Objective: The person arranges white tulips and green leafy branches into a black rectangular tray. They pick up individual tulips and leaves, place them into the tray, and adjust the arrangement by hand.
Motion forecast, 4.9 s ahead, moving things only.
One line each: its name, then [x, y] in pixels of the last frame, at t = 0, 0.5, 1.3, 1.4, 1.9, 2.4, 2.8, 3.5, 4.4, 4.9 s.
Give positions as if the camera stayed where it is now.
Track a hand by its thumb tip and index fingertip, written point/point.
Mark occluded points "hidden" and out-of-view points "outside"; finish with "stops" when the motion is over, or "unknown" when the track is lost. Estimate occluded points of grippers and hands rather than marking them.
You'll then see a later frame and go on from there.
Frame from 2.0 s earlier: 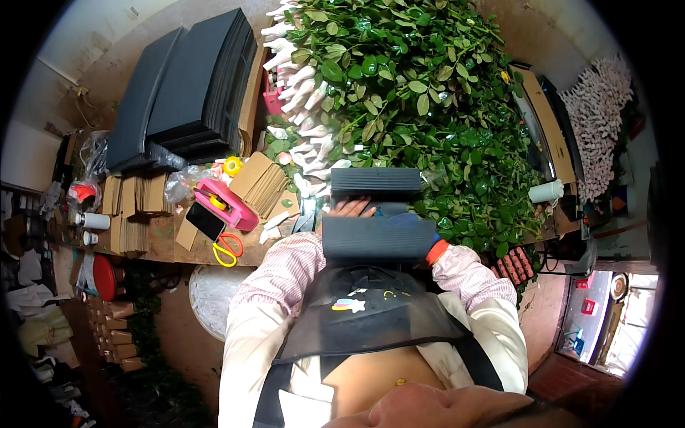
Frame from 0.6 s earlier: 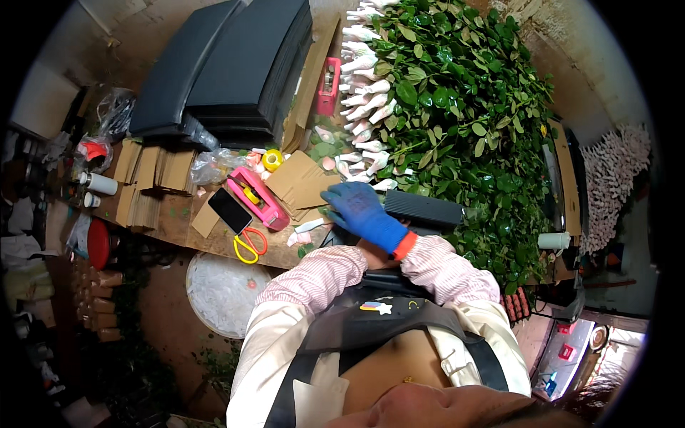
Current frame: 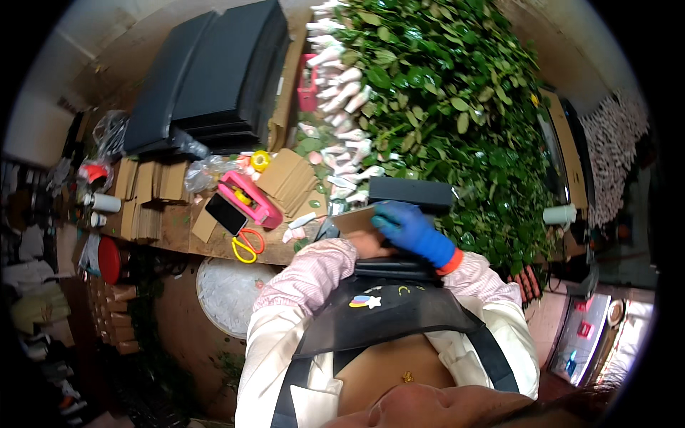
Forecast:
brown cardboard piece: [355, 221] [385, 230] [402, 233] [402, 225] stops
pale rose with leafy stem: hidden hidden hidden hidden [454, 136] [476, 243] [448, 257] [460, 256] stops
pale rose with leafy stem: hidden hidden hidden hidden hidden hidden hidden [421, 77] [428, 94] [428, 94]
bunch of leafy roses: hidden hidden hidden hidden hidden hidden hidden hidden [446, 15] [462, 21]
left hand: [396, 250]/[399, 224] [370, 244]/[378, 221] [379, 253]/[392, 222] [376, 250]/[389, 222] [378, 248]/[387, 233] [377, 258]/[377, 223] [370, 254]/[377, 244] [370, 257]/[372, 246] [365, 249]/[372, 245] [363, 248]/[371, 246]
right hand: [375, 222]/[369, 211] [389, 239]/[397, 245] [389, 254]/[395, 247] [400, 193]/[395, 181] [444, 131]/[437, 124] [467, 239]/[461, 228] [455, 261]/[450, 248] [440, 86]/[429, 74] [448, 20]/outside [485, 40]/[478, 21]

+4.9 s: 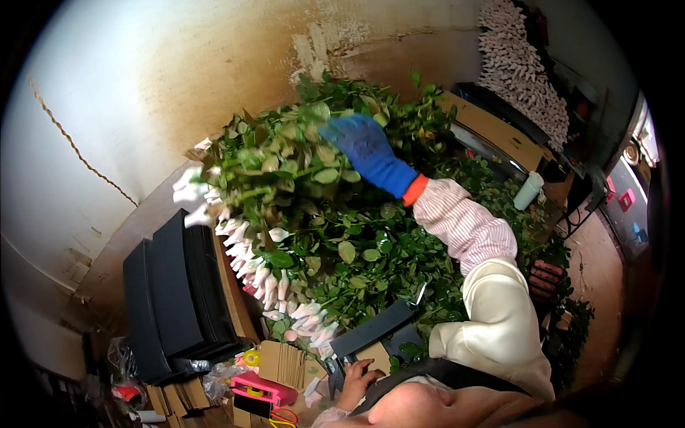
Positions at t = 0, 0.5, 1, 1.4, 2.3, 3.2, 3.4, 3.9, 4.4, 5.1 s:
pale rose with leafy stem: hidden hidden [346, 218] [392, 264] [429, 343] hidden hidden hidden hidden hidden
pale rose with leafy stem: hidden hidden hidden hidden [364, 237] [446, 328] [431, 341] [431, 341] hidden hidden
pale rose with leafy stem: hidden hidden hidden hidden hidden hidden hidden [338, 255] [433, 319] [429, 323]
bunch of leafy roses: [310, 152] [343, 221] [360, 226] [360, 226] hidden hidden hidden hidden hidden hidden
left hand: [374, 378]/[380, 372] [383, 382]/[380, 374] [383, 381]/[379, 372] [382, 382]/[379, 373] [378, 374]/[373, 367] [381, 373]/[371, 354] [381, 373]/[374, 358] [375, 362]/[369, 357] [374, 363]/[354, 346] [373, 362]/[363, 349]
right hand: [346, 143]/[327, 131] [374, 233]/[363, 208] [371, 211]/[362, 199] [434, 250]/[413, 247] [377, 242]/[368, 240] [459, 310]/[455, 309] [450, 298]/[444, 291] [372, 251]/[355, 244] [455, 309]/[449, 306] [430, 232]/[426, 225]

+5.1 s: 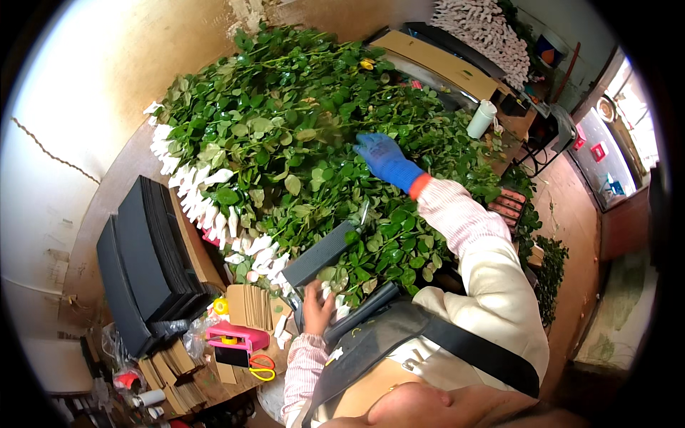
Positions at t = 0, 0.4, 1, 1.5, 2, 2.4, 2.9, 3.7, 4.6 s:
pale rose with leafy stem: [348, 150] [340, 142] [386, 219] [375, 247] [360, 257] [360, 260] [359, 255] stops
white mesh bud sleeve: hidden hidden [306, 310] [320, 286] [325, 282] [325, 284] [324, 278] [304, 295] hidden
left hand: [333, 296]/[320, 284] [333, 295]/[320, 281] [336, 295]/[324, 281] [334, 292]/[322, 279] [339, 291]/[322, 278] [336, 289]/[318, 278] [319, 285]/[320, 290] [298, 300]/[305, 306] [323, 311]/[325, 318]
right hand: [365, 157]/[361, 151] [364, 137]/[353, 127] [427, 187]/[417, 177] [354, 231]/[342, 211] [345, 271]/[343, 261] [343, 275]/[342, 263] [345, 269]/[346, 262] [345, 272]/[346, 261] [354, 288]/[345, 261]

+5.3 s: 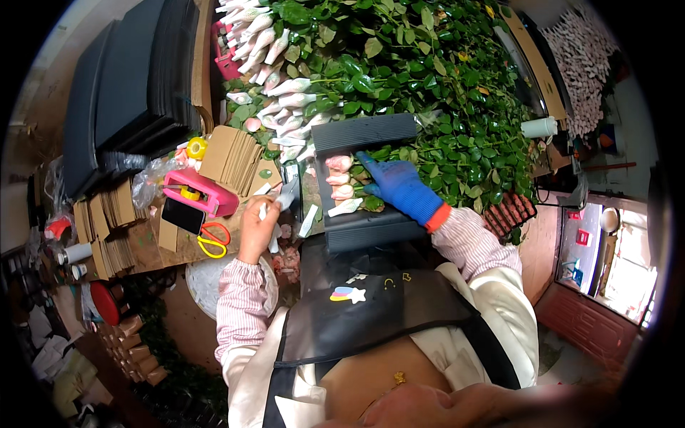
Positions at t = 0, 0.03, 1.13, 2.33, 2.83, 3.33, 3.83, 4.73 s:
white mesh bud sleeve: [345, 208] [345, 208] [312, 210] hidden hidden hidden hidden hidden
left hand: [277, 202]/[273, 208] [282, 208]/[277, 213] [310, 215]/[295, 202] [348, 194]/[337, 177] [348, 186]/[329, 166] [344, 175]/[331, 166] [344, 176]/[331, 168] [338, 175]/[323, 167]
right hand: [363, 187]/[364, 159] [365, 189]/[365, 163] [368, 204]/[368, 202] [361, 184]/[361, 180] [355, 175]/[355, 164] [368, 175]/[361, 160] [358, 173]/[349, 159] [428, 243]/[433, 243]

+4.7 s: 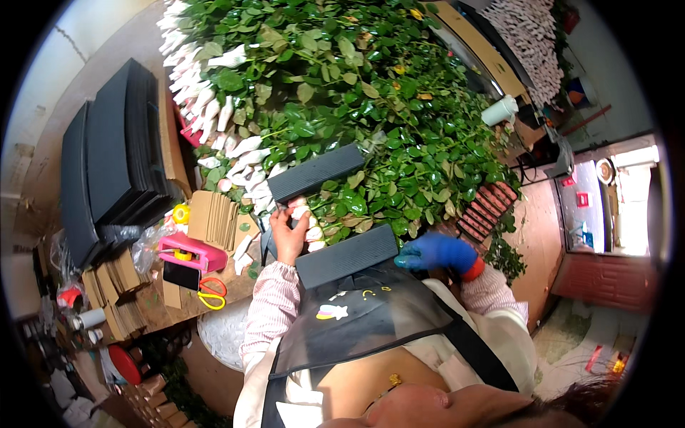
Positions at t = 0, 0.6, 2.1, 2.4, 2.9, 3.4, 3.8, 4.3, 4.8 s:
black corrugated wrapping sheet: [337, 219] [333, 223] [333, 200] stops
brown cardboard piece: [209, 217] [209, 217] [209, 217] [209, 214] [322, 220] [316, 221] [314, 216] stops
pale rose with leafy stem: [305, 51] [305, 51] [305, 51] [305, 51] [305, 51] [305, 51] [323, 70] [305, 87] hidden
left hand: [308, 216]/[294, 211] [288, 224]/[284, 222] [334, 229]/[327, 201] [335, 235]/[327, 206] [330, 230]/[329, 212] [315, 233]/[314, 225] [317, 232]/[314, 226] [316, 235]/[313, 229] [312, 249]/[312, 237]
right hand: [401, 258]/[408, 257] [362, 257]/[358, 250] [235, 244]/[217, 236] [221, 228]/[217, 228] [326, 210]/[329, 207] [323, 209]/[333, 201] [337, 85]/[339, 68] [328, 104]/[322, 88] outside

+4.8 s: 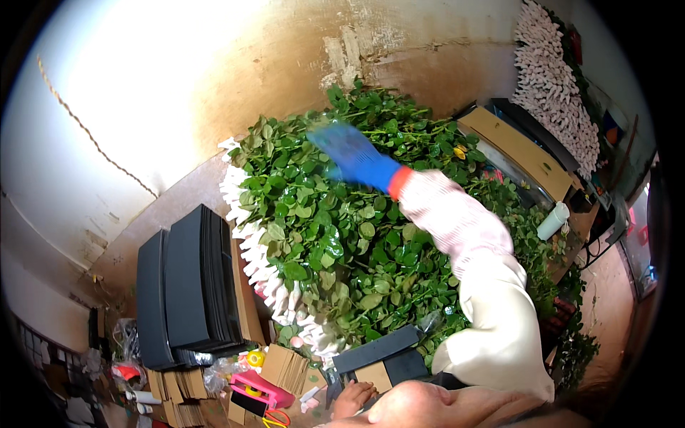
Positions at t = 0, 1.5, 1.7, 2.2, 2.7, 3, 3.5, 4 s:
bunch of leafy roses: [316, 144] [316, 144] [293, 156] [234, 157] [335, 223] stops
pale rose with leafy stem: hidden hidden hidden hidden [335, 244] [363, 266] [424, 351] [443, 358]
right hand: [326, 177]/[309, 142] [314, 164]/[299, 152] [313, 173]/[303, 165] [287, 133]/[274, 117] [349, 230]/[337, 221] [372, 261]/[368, 256] [464, 336]/[436, 337] [470, 355]/[460, 343]

